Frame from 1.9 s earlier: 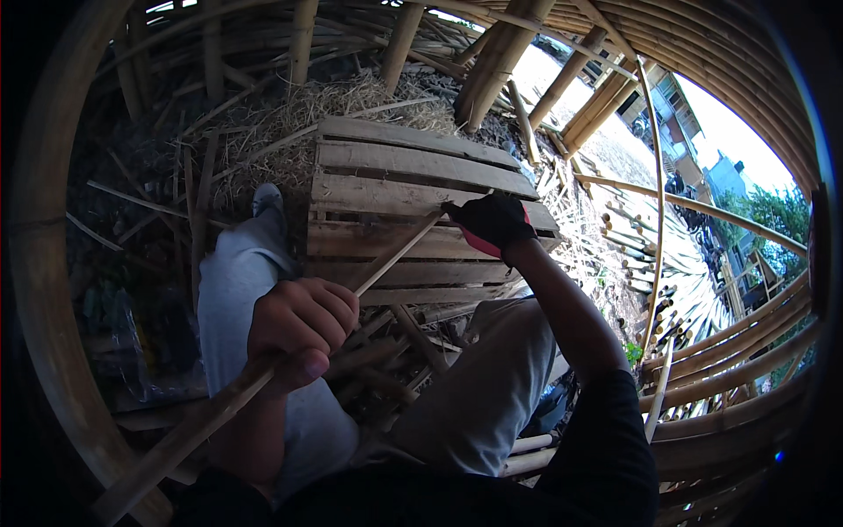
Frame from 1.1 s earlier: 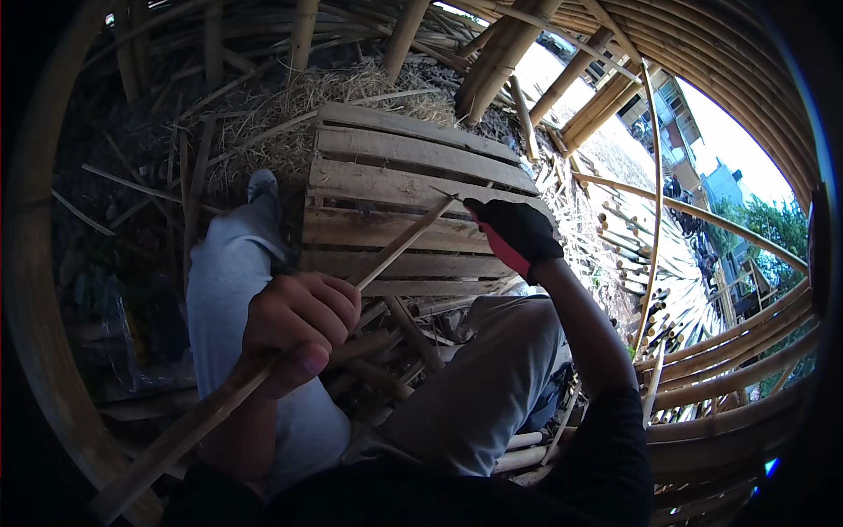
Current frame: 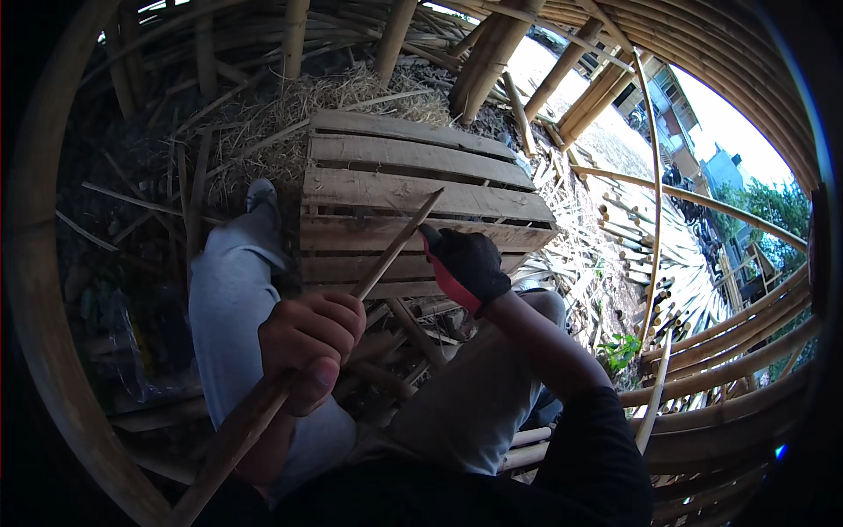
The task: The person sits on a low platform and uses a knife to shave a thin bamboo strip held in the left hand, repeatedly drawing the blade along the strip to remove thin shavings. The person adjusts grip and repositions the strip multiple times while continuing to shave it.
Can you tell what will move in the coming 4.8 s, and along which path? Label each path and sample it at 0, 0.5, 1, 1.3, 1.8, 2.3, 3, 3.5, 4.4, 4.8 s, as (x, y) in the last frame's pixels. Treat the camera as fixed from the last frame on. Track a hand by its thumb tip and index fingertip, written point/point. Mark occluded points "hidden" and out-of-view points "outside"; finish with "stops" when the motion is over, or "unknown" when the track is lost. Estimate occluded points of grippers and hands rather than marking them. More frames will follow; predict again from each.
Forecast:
thin bamboo strip: (323, 336) (316, 324) (296, 297) (283, 287) (281, 291) (275, 289) (285, 285) (275, 293) (281, 290) (283, 288)
small knife with pink handle: (435, 237) (434, 214) (448, 193) (438, 188) (426, 194) (424, 192) (425, 187) (413, 190) (435, 205) (445, 196)
left hand: (338, 371)/(318, 375) (313, 355)/(303, 366) (266, 303)/(266, 336) (239, 292)/(238, 330) (239, 299)/(234, 327) (238, 296)/(230, 326) (253, 300)/(238, 323) (243, 308)/(234, 329) unknown
right hand: (430, 249)/(422, 233) (423, 215)/(432, 223) (441, 188)/(448, 220) (437, 192)/(431, 207) (423, 186)/(430, 224) (423, 183)/(424, 222) (423, 177)/(424, 219) (413, 180)/(417, 226) (426, 207)/(423, 213) (432, 194)/(434, 224)

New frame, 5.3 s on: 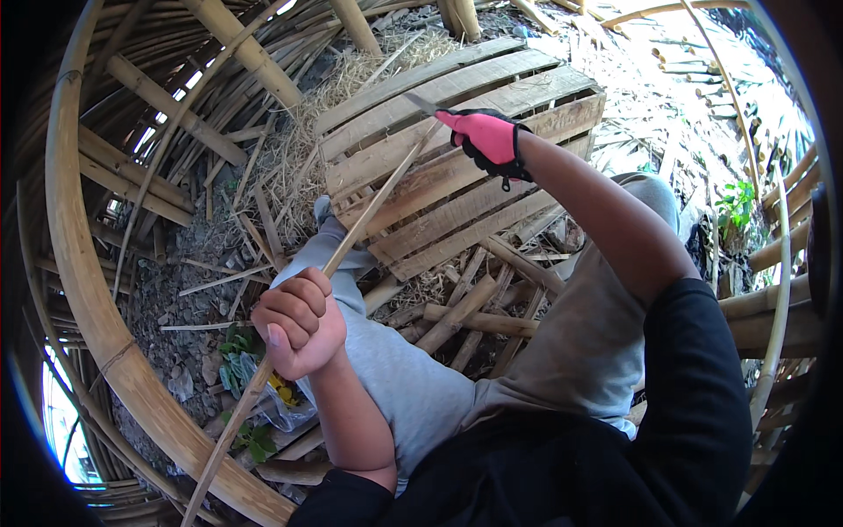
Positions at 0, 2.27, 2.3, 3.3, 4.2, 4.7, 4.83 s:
small knife with pink handle: (443, 116) (435, 142) (432, 144) (423, 168) (470, 119) (460, 303) (436, 352)
left hand: (270, 324)/(295, 343) (261, 332)/(288, 348) (267, 331)/(292, 348) (279, 326)/(300, 343) (277, 327)/(295, 346) (255, 329)/(283, 345) (252, 331)/(280, 347)
right hand: (439, 113)/(459, 142) (422, 155)/(432, 170) (416, 168)/(426, 178) (427, 168)/(440, 165) (449, 138)/(461, 137) (483, 303)/(467, 317) (467, 361)/(444, 381)

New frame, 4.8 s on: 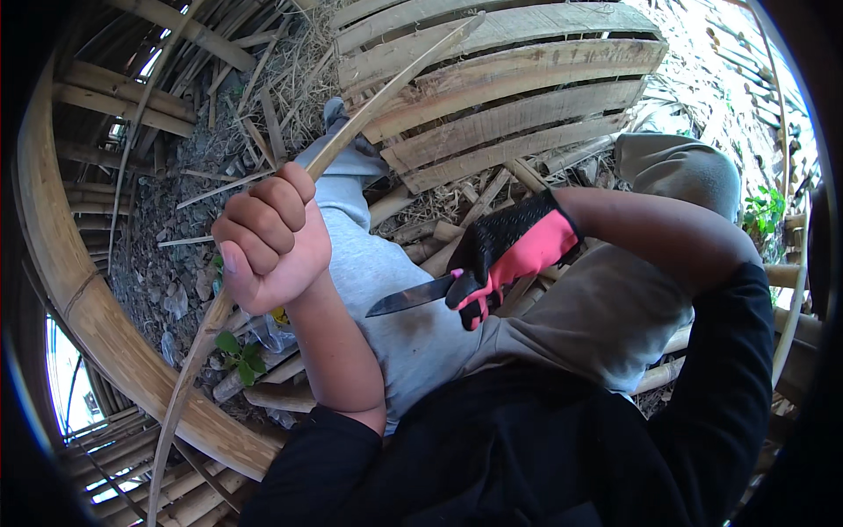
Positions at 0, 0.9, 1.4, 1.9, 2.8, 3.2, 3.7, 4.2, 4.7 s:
thin bamboo strip: (287, 203) (274, 206) hidden hidden (269, 208) stops
small knife with pink handle: (450, 281) (423, 271) (419, 226) (422, 259) hidden hidden outside (520, 10) (522, 14)
right hand: (486, 297)/(455, 316) (420, 281)/(397, 302) (424, 250)/(399, 253) (445, 305)/(394, 280) (440, 326)/(444, 295) (468, 311)/(473, 281) outside/(521, 1) (495, 7)/(531, 10) (401, 289)/(379, 266)

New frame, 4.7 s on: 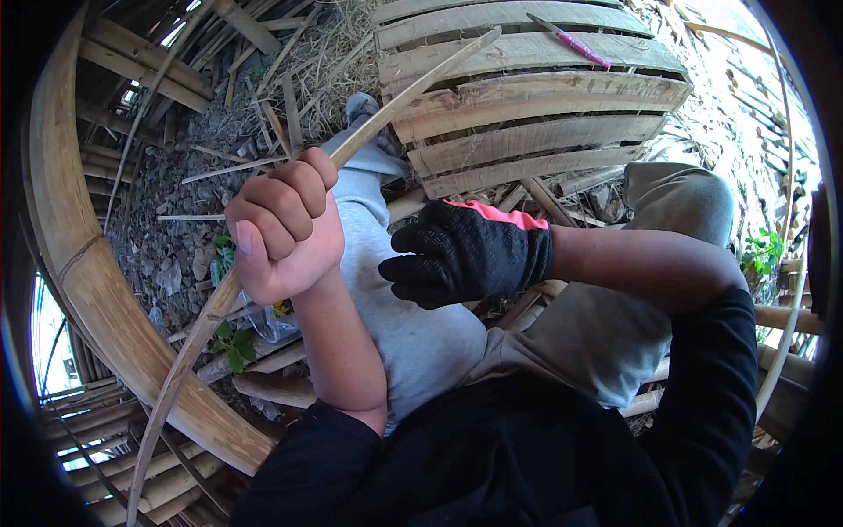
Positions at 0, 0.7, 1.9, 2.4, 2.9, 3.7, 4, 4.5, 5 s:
right hand: (420, 293)/(403, 267) (436, 195)/(429, 174) (421, 248)/(405, 223) (465, 376)/(413, 365) (455, 359)/(401, 311) (532, 40)/(435, 123) (595, 3)/(467, 46) (527, 59)/(539, 1) (548, 43)/(564, 44)

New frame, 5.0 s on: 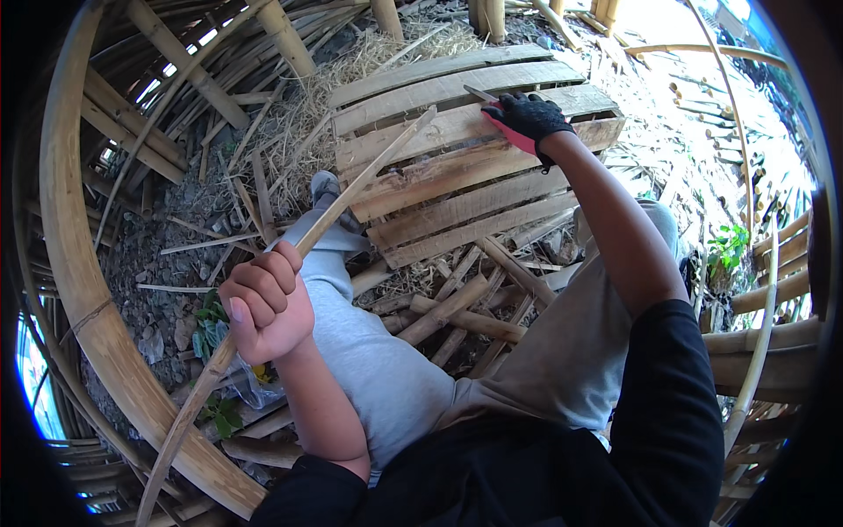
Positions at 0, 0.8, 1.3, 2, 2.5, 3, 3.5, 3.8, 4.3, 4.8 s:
thin bamboo strip: (279, 277) (278, 281) (278, 280) (277, 278) (278, 279) (300, 282) (325, 294) (333, 283) (318, 294) (321, 296)
small knife with pink handle: (501, 103) (491, 98) (484, 106) (490, 101) (476, 82) (414, 137) (393, 214) (432, 163) (401, 203) (451, 142)
left hand: (236, 303)/(258, 322) (234, 302)/(257, 322) (235, 301)/(258, 321) (235, 298)/(256, 321) (233, 299)/(255, 323) (262, 311)/(281, 330) (312, 337)/(312, 341) (325, 331)/(322, 334) (305, 337)/(306, 341) (312, 343)/(314, 344)
right hand: (481, 112)/(498, 107) (485, 99)/(503, 107) (478, 111)/(495, 113) (492, 107)/(500, 111) (470, 92)/(469, 98) (419, 145)/(424, 154) (390, 215)/(406, 210) (409, 176)/(428, 181) (398, 196)/(413, 191) (442, 152)/(432, 152)

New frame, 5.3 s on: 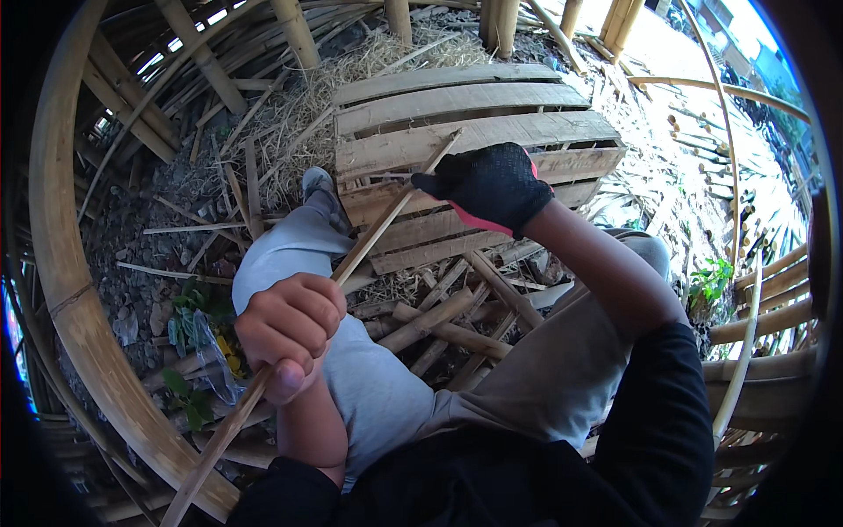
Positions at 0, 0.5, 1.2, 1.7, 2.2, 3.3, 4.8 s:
thin bamboo strip: (308, 316) (301, 383) (286, 362) (278, 359) (281, 369) (298, 347) (286, 315)
small knife with pink handle: (428, 179) (429, 192) (472, 164) (431, 196) (414, 188) (432, 237) (412, 205)
left hand: (297, 381)/(301, 367) (298, 485)/(289, 436) (259, 447)/(263, 417) (218, 419)/(264, 419) (222, 450)/(263, 422) (255, 399)/(280, 379) (263, 355)/(275, 348)
right hand: (442, 172)/(438, 170) (454, 184)/(459, 181) (472, 158)/(479, 177) (423, 217)/(431, 175) (409, 211)/(420, 182) (430, 244)/(415, 233) (408, 217)/(429, 205)

